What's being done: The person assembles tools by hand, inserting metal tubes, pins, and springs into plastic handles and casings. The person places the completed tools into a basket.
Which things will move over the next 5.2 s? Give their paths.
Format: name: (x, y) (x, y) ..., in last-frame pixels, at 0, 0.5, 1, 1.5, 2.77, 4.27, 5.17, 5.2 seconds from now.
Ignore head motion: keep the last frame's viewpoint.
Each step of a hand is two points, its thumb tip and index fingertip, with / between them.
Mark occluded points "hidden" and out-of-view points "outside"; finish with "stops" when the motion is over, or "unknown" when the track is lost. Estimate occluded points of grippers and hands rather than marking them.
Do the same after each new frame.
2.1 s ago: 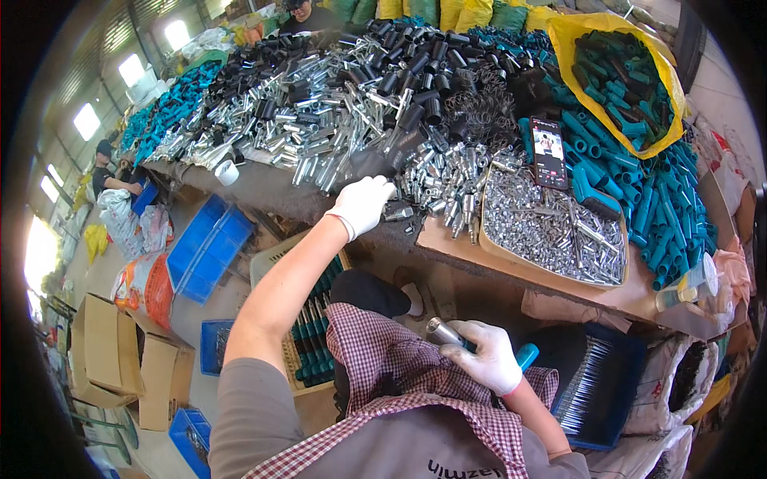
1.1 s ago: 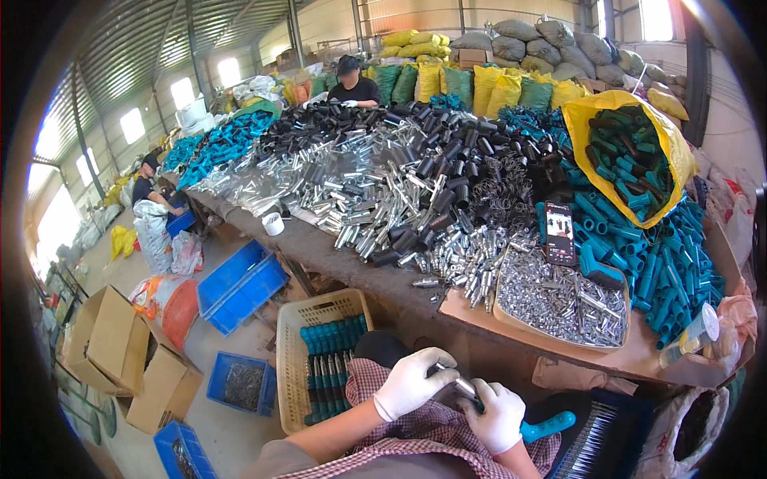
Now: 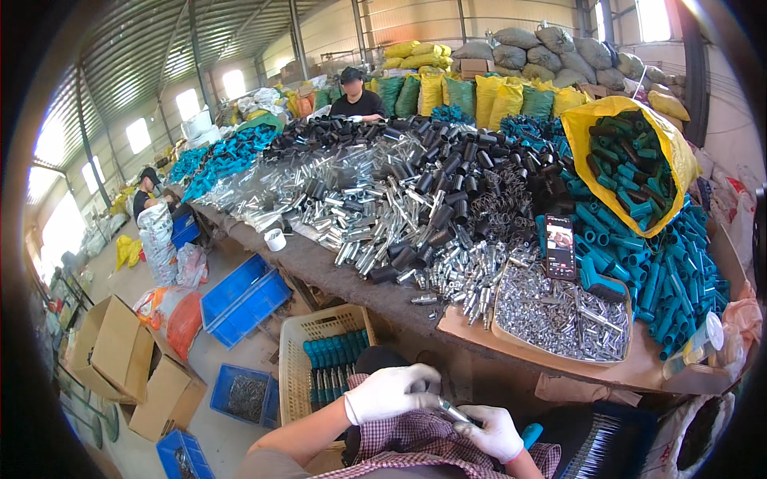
teal and black pistol-grip tool with metal barrel: (483, 428) (485, 426) (484, 427) (487, 421) (495, 440) (456, 405) (454, 429) (455, 430)
small metal connector fitting: (436, 401) (436, 400) (429, 402) (438, 399) (462, 410) hidden hidden hidden
left hand: (430, 410)/(440, 387) (437, 417)/(448, 407) (432, 417)/(447, 401) (441, 420)/(457, 401) (306, 296)/(327, 229) (446, 417)/(450, 391) (449, 427)/(451, 429) (448, 426)/(451, 426)
right hand: (453, 429)/(455, 414) (455, 429)/(457, 414) (457, 430)/(459, 413) (457, 425)/(462, 407) (488, 434)/(474, 434) (488, 384)/(478, 386) (450, 399)/(447, 402) (450, 400)/(447, 403)

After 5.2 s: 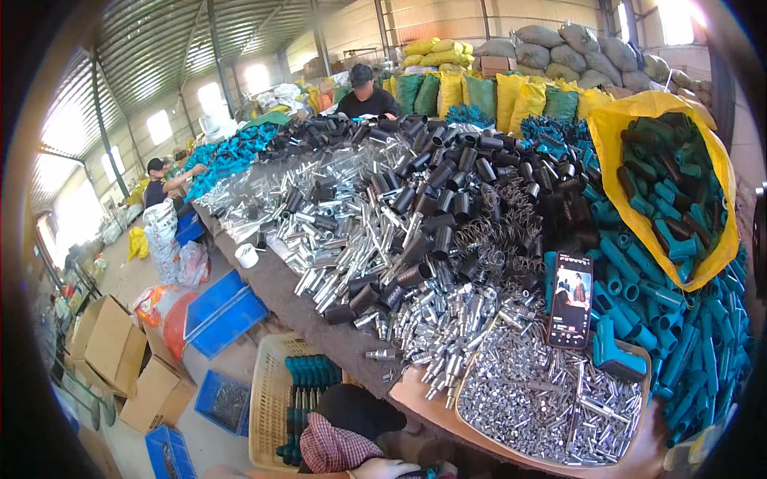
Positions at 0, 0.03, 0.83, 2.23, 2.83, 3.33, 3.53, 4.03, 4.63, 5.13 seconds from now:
teal and black pistol-grip tool with metal barrel: (425, 473) (427, 474) (437, 466) (440, 467) outside (438, 472) (421, 461) (281, 386) (356, 430) hidden
small metal connector fitting: hidden hidden hidden hidden hidden (507, 473) (474, 474) (302, 459) hidden hidden
left hand: outside/(416, 478) (410, 478)/(416, 476) outside/(434, 466) outside/(385, 474) outside outside/(382, 477) outside/(364, 454) (276, 396)/(289, 385) (353, 419)/(349, 402) (315, 363)/(321, 352)
right hand: (432, 436)/(429, 438) (431, 437)/(429, 438) (444, 446)/(445, 446) (493, 427)/(487, 431) (490, 432)/(485, 434) (527, 447)/(519, 447) (516, 454)/(502, 454) (331, 453)/(332, 444) (437, 443)/(431, 445) (434, 456)/(425, 455)

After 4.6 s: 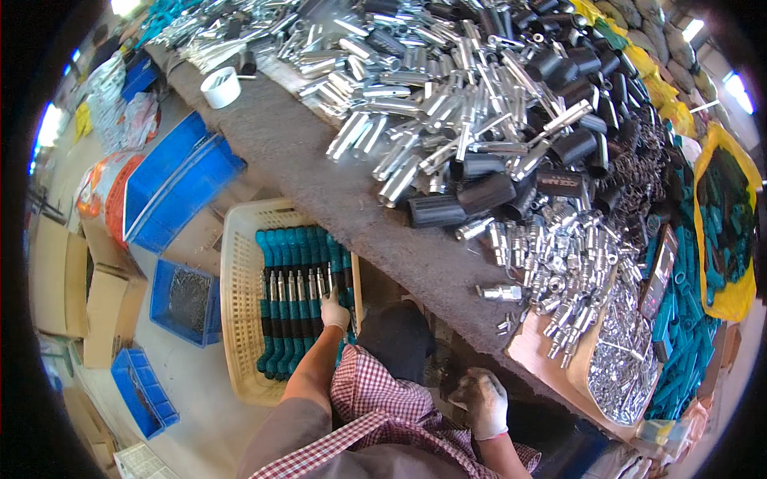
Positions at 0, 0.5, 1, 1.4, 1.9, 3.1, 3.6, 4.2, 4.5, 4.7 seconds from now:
slotted metal tube: hidden hidden hidden (379, 144) (460, 392) outside outside (475, 450) (473, 431) (484, 450)
thin metal rod: hidden hidden hidden hidden hidden hidden hidden (490, 433) (508, 406) (510, 427)
small coil spring: hidden hidden hidden hidden hidden hidden (624, 189) (643, 248) (642, 251) (647, 263)
left hand: (336, 309)/(331, 286) (334, 268)/(341, 248) (334, 137)/(328, 109) (393, 151)/(373, 133) (451, 405)/(450, 374) outside/(483, 471) outside/(478, 476) (488, 467)/(492, 448) (485, 452)/(488, 421) (501, 474)/(515, 421)
right hand: (483, 374)/(469, 371) (488, 394)/(473, 388) (514, 415)/(500, 407) (495, 414)/(478, 407) (506, 417)/(488, 405) (628, 242)/(628, 239) (628, 211)/(627, 194) (636, 264)/(644, 236) (641, 265)/(643, 244) (648, 274)/(649, 254)

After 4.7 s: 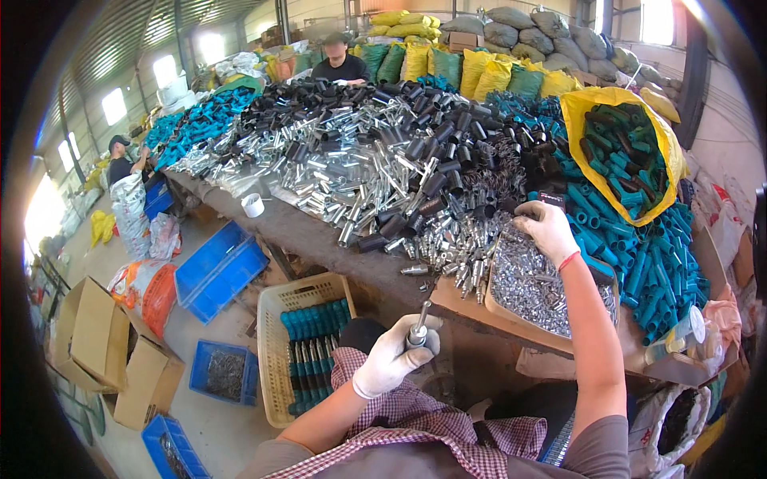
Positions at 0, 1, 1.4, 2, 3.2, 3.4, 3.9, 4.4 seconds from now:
slotted metal tube: (416, 339) (446, 261) (466, 199) (444, 231) (451, 344) (451, 348) (454, 366) (456, 320)
small coil spring: (515, 218) (510, 232) (514, 219) (477, 256) (548, 316) (557, 322) (506, 318) (514, 342)
left hand: (434, 357)/(436, 323) (462, 273)/(459, 246) (484, 187)/(480, 184) (464, 209)/(463, 208) (475, 291)/(473, 286) (480, 307)/(480, 300) (489, 319)/(492, 315) (482, 272)/(477, 263)
right hand: (517, 223)/(518, 213) (523, 226)/(513, 224) (520, 222)/(516, 217) (495, 244)/(473, 245) (543, 318)/(562, 296) (546, 323)/(561, 306) (521, 332)/(528, 307) (521, 361)/(517, 346)

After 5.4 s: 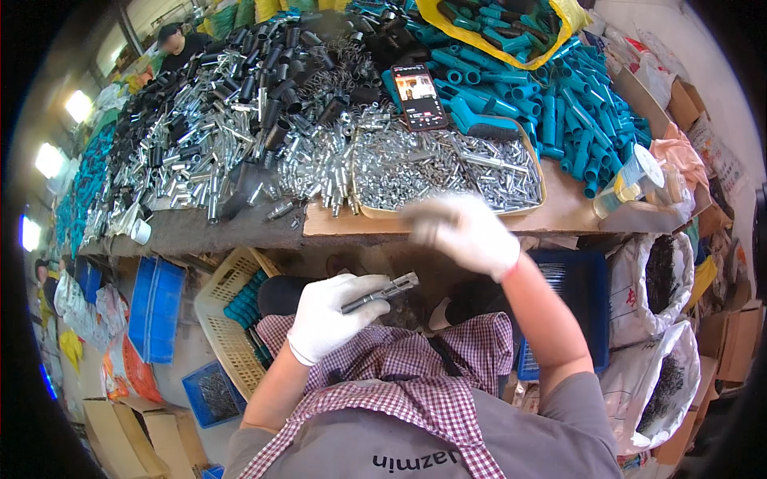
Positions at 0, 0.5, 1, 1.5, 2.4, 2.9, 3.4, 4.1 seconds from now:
slotted metal tube: (386, 291) (371, 303) (366, 304) (355, 278) (356, 296) (360, 328) (362, 330) (367, 336)
thin metal rod: hidden hidden hidden (373, 289) (411, 289) (417, 307) (426, 295) (405, 321)
left hand: (381, 312)/(379, 284) (368, 318)/(365, 295) (364, 321)/(359, 297) (357, 307)/(351, 274) (357, 319)/(348, 293) (355, 344)/(353, 317) (358, 348)/(356, 323) (367, 354)/(365, 328)
right hand: (423, 235)/(408, 218) (419, 166)/(420, 157) (423, 158)/(430, 151) (407, 299)/(409, 285) (439, 288)/(433, 286) (441, 299)/(441, 291) (455, 296)/(455, 287) (405, 331)/(403, 311)

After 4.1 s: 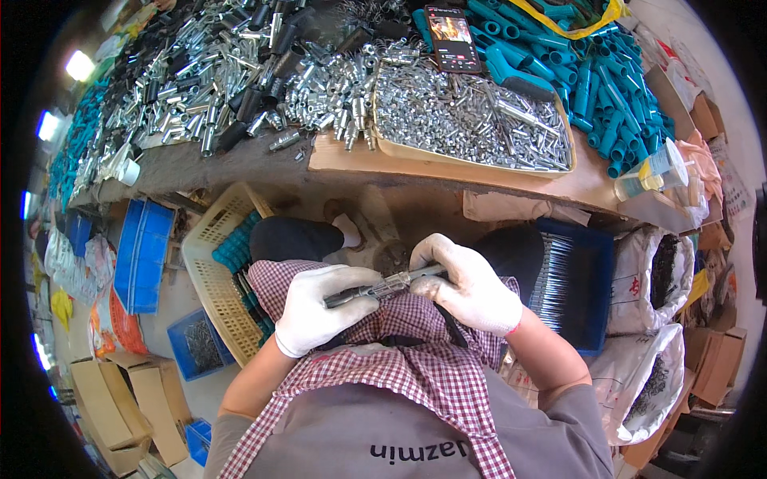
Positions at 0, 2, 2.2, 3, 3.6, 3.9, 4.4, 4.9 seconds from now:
slotted metal tube: (374, 289) (391, 266) (384, 267) (390, 284) (412, 278) (423, 275) (412, 270) hidden
teal plastic tube casing: hidden hidden (622, 103) (459, 275) (399, 315) (418, 278) (407, 274) (385, 285)
small metal pin: hidden hidden hidden hidden hidden hidden (459, 117) (429, 212)
left hand: (372, 310)/(372, 280) (382, 283)/(377, 262) (382, 286)/(378, 261) (383, 302)/(386, 274) (406, 337)/(410, 286) (414, 311)/(412, 269) (402, 306)/(396, 263) (393, 302)/(388, 272)
right hand: (419, 286)/(417, 263) (578, 101)/(589, 101) (616, 102)/(629, 101) (466, 294)/(459, 265) (400, 315)/(391, 282) (438, 184)/(432, 178) (455, 134)/(456, 127) (409, 282)/(404, 272)

